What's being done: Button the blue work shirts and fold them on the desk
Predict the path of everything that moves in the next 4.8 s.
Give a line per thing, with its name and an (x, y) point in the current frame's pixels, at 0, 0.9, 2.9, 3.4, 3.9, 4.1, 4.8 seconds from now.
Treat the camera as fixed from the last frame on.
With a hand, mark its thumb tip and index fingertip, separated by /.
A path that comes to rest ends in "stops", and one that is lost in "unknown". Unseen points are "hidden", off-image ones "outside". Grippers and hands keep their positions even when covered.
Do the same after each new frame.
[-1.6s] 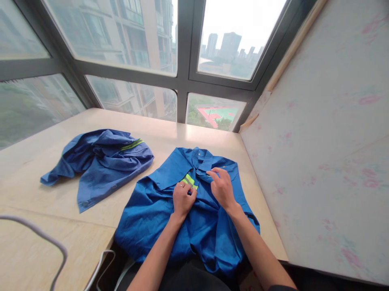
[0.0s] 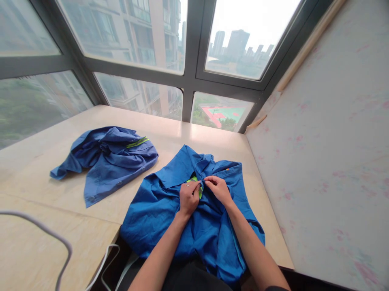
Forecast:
bright blue work shirt with yellow stripes: (196, 210) (197, 209) (62, 99) (121, 155) (121, 156) (117, 156) (117, 156)
left hand: (199, 185)/(202, 183) (183, 200)/(187, 189) outside (130, 146)/(117, 140) (128, 146)/(117, 143) (138, 148)/(130, 140) (184, 183)/(184, 188)
right hand: (206, 182)/(204, 181) (243, 183)/(244, 181) unknown

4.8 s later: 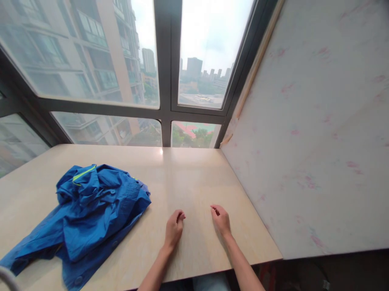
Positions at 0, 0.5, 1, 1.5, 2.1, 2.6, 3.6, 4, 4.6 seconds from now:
bright blue work shirt with yellow stripes: (100, 204) (100, 204) (100, 204) (100, 204) (100, 204) (100, 204) (101, 174) (208, 128) (199, 213)
left hand: (182, 214)/(183, 219) (183, 212)/(182, 218) (183, 214)/(182, 218) (183, 217)/(182, 219) (177, 219)/(179, 219) (120, 211)/(121, 206) (84, 104)/(93, 101) (166, 1)/(183, 7) unknown
right hand: (213, 208)/(210, 207) (213, 208)/(209, 207) (212, 209)/(208, 208) (211, 210)/(208, 209) (212, 211)/(211, 208) (213, 212)/(212, 208) (212, 212)/(210, 209) (226, 208)/(218, 203) (224, 204)/(227, 208)

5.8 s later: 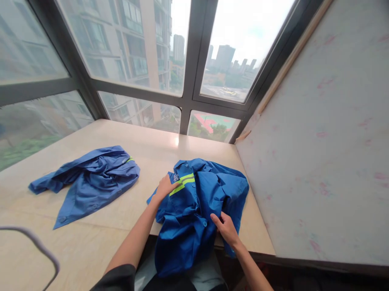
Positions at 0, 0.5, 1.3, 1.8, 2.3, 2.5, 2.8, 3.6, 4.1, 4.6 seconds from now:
bright blue work shirt with yellow stripes: (198, 206) (200, 202) (198, 185) (192, 195) (187, 196) (188, 196) (188, 197) (192, 198) stops
right hand: (213, 213)/(212, 214) (229, 173)/(229, 167) (256, 154)/(257, 144) (213, 163)/(216, 150) (227, 174)/(228, 172) unknown

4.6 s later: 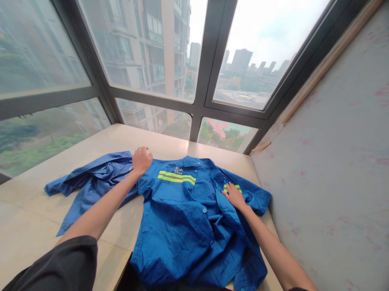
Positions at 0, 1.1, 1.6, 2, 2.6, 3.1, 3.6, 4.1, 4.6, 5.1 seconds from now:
bright blue work shirt with yellow stripes: (196, 218) (195, 213) (195, 207) (192, 203) (199, 192) (197, 199) (195, 205) (196, 207) (195, 211) (187, 213)
left hand: (152, 154)/(150, 150) (187, 180)/(185, 172) (199, 255)/(198, 214) (188, 261)/(188, 229) (192, 215)/(193, 200) (197, 249)/(199, 250) (188, 278)/(190, 270) (169, 229)/(170, 218) (157, 213)/(157, 220) (173, 259)/(171, 249)
right hand: (224, 191)/(225, 184) (203, 173)/(205, 169) (235, 209)/(233, 196) (244, 235)/(244, 215) (266, 221)/(263, 215) (258, 239)/(256, 235) (256, 258)/(251, 251) (263, 271)/(251, 254) (228, 261)/(221, 255) (216, 284)/(211, 274)

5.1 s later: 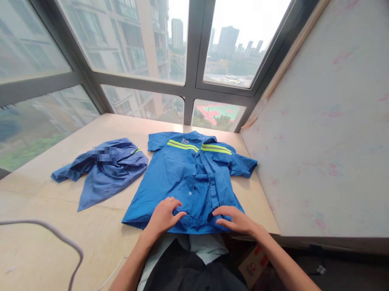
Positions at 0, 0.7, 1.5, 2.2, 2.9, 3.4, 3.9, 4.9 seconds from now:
left hand: (183, 212)/(180, 206) (189, 204)/(183, 214) (181, 199)/(180, 188) (202, 198)/(198, 192) (198, 205)/(194, 209) (199, 214)/(191, 215) (190, 198)/(190, 204) (200, 196)/(202, 183)
right hand: (217, 220)/(213, 216) (212, 192)/(210, 185) (202, 159)/(202, 162) (206, 144)/(203, 140) (202, 141)/(198, 136) (195, 139)/(195, 138) (193, 136)/(194, 131) (225, 150)/(226, 147)

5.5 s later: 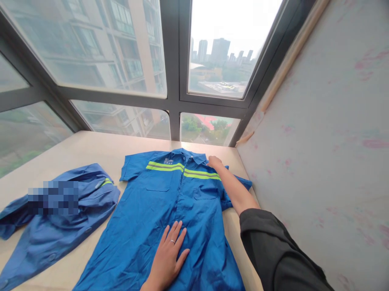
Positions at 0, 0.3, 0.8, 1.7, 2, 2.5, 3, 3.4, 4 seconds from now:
bright blue work shirt with yellow stripes: (175, 214) (176, 208) (175, 207) (174, 217) (174, 223) stops
right hand: (207, 162)/(209, 160) (205, 158)/(207, 156) (216, 157)/(214, 152) (228, 205)/(229, 207) (224, 221)/(228, 227) (231, 209)/(230, 210) (225, 193)/(225, 193) (224, 194)/(226, 200) (225, 201)/(229, 202)

